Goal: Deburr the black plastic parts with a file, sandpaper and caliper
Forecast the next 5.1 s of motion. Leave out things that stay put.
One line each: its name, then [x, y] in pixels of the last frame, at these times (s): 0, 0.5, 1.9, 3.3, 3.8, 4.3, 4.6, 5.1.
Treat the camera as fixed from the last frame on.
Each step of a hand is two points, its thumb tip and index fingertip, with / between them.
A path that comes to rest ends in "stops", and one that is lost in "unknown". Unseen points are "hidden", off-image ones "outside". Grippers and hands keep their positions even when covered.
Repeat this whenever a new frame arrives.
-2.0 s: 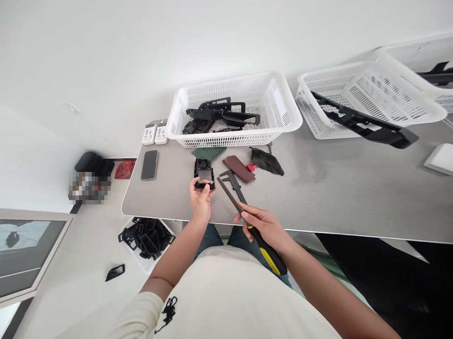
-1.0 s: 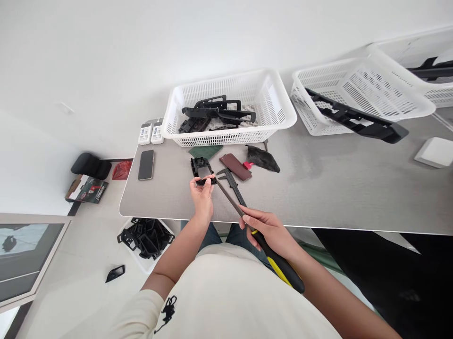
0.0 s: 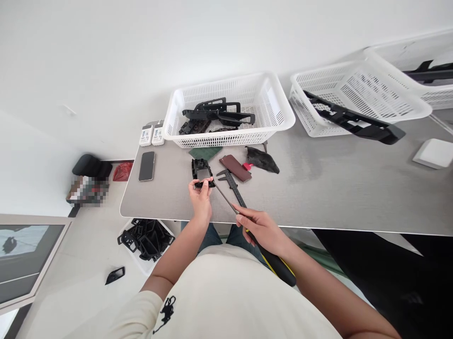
black plastic trim panel: [202, 173] [207, 178] [227, 176] [209, 169] stops
file with black and yellow handle: [250, 230] [246, 209] [237, 202] [242, 217] [250, 214] stops
left hand: [206, 179]/[198, 182] [197, 188]/[193, 188] [213, 186]/[205, 184] [213, 192]/[193, 184] [208, 183]/[192, 183] [214, 189]/[196, 186] stops
right hand: [235, 216]/[227, 206] [241, 196]/[230, 185] [231, 194]/[228, 179] [242, 221]/[226, 206] [246, 215]/[235, 198] [248, 209]/[233, 196] [247, 212]/[230, 199] [246, 212]/[230, 200]

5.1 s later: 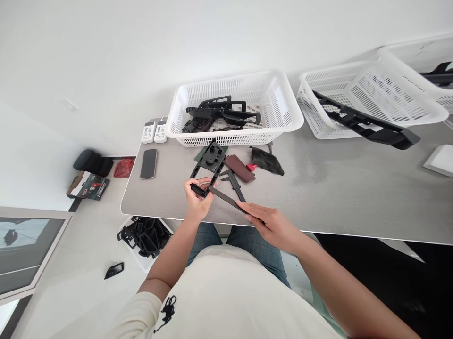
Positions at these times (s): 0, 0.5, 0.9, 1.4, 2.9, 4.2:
black plastic trim panel: [210, 166] [211, 169] [215, 178] [216, 174] [212, 177] [201, 174]
file with black and yellow handle: [251, 214] [259, 207] [244, 195] [239, 195] [230, 194] [249, 196]
left hand: [217, 189]/[197, 185] [205, 184]/[192, 181] [197, 181]/[190, 177] [201, 174]/[182, 171] [212, 182]/[209, 182] [210, 184]/[203, 184]
right hand: [248, 214]/[233, 200] [255, 202]/[245, 186] [243, 191]/[237, 175] [237, 191]/[233, 175] [227, 189]/[225, 173] [247, 200]/[230, 193]

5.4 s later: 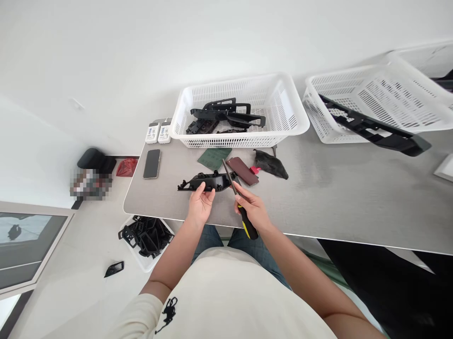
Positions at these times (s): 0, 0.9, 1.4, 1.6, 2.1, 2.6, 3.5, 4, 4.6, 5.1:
black plastic trim panel: [207, 183] [207, 185] [192, 180] [190, 180] [190, 177] [199, 179] [212, 180] [209, 180] [195, 175] [195, 174]
file with black and yellow handle: [238, 200] [235, 203] [240, 209] [240, 208] [242, 210] [246, 208] [236, 202] [235, 204] [239, 223] [242, 223]
left hand: [204, 184]/[204, 182] [217, 188]/[212, 186] [207, 182]/[203, 180] [206, 182]/[203, 181] [204, 179]/[200, 178] [203, 179]/[203, 180] [214, 188]/[210, 182] [205, 182]/[210, 182] [196, 177]/[199, 175] [195, 176]/[198, 176]
right hand: [234, 196]/[230, 181] [230, 199]/[224, 185] [242, 211]/[226, 198] [244, 212]/[226, 200] [245, 213]/[227, 201] [243, 204]/[233, 189] [232, 198]/[227, 183] [232, 203]/[225, 187] [233, 218]/[221, 204] [235, 217]/[223, 204]

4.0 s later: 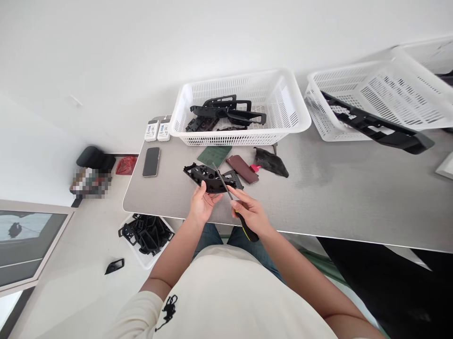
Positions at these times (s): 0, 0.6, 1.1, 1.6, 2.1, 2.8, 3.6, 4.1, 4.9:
black plastic trim panel: [209, 178] [194, 173] [194, 173] [193, 172] [192, 173] [193, 174] [207, 182] [209, 182] [215, 187]
file with black and yellow handle: [234, 202] [238, 221] [242, 221] [244, 217] [243, 208] [241, 207] [231, 206] [233, 202] [235, 200]
left hand: [204, 180]/[210, 180] [195, 175]/[198, 174] [195, 174]/[197, 174] [196, 174]/[197, 174] [195, 175]/[198, 175] [193, 175]/[196, 175] [203, 182]/[206, 181] [209, 192]/[207, 187] [211, 189]/[208, 185]
right hand: [232, 201]/[225, 186] [232, 216]/[221, 203] [235, 216]/[222, 202] [240, 213]/[227, 198] [244, 212]/[230, 195] [243, 212]/[229, 196] [227, 199]/[219, 185] [230, 196]/[223, 182] [231, 197]/[222, 183]

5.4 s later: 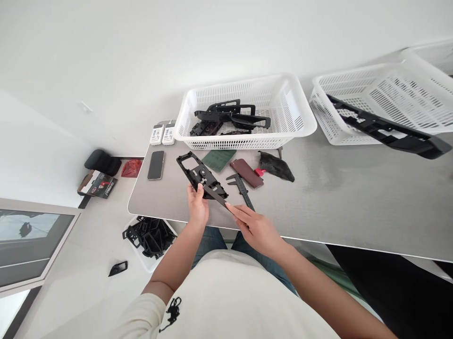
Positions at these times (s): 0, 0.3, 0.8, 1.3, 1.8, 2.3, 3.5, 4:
file with black and yellow handle: [235, 213] [238, 212] [238, 216] [238, 216] [241, 210] [249, 213] [251, 207] [246, 210]
right hand: [239, 217]/[224, 201] [241, 217]/[226, 200] [239, 219]/[222, 203] [238, 219]/[223, 203] [240, 216]/[226, 200] [243, 210]/[234, 195] [247, 210]/[235, 196] [245, 212]/[230, 199]

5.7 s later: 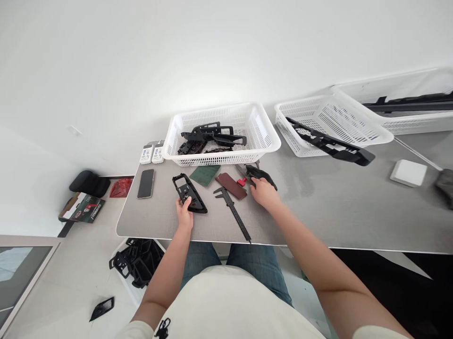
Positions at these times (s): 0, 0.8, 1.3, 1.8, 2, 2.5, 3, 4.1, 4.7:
black plastic trim panel: [189, 194] [190, 194] [196, 194] [210, 188] [210, 181] [215, 167] [213, 170] [219, 175] [219, 173]
maroon sandpaper: [231, 186] [223, 179] [225, 186] [221, 166] [218, 159] [223, 149] [220, 150] [223, 150] [226, 147]
left hand: [190, 197]/[184, 197] [191, 197]/[184, 196] [195, 199]/[190, 196] [205, 190]/[207, 183] [206, 166]/[206, 165] [212, 150]/[210, 155] [215, 154]/[214, 157] [218, 152]/[210, 155] [216, 147]/[211, 156]
right hand: [253, 185]/[251, 180] [223, 187]/[226, 175] [220, 184]/[223, 185] [215, 168]/[217, 168] [215, 163]/[216, 161] [220, 159]/[221, 157] [215, 158]/[222, 163] [219, 154]/[222, 158] [223, 153]/[224, 156]

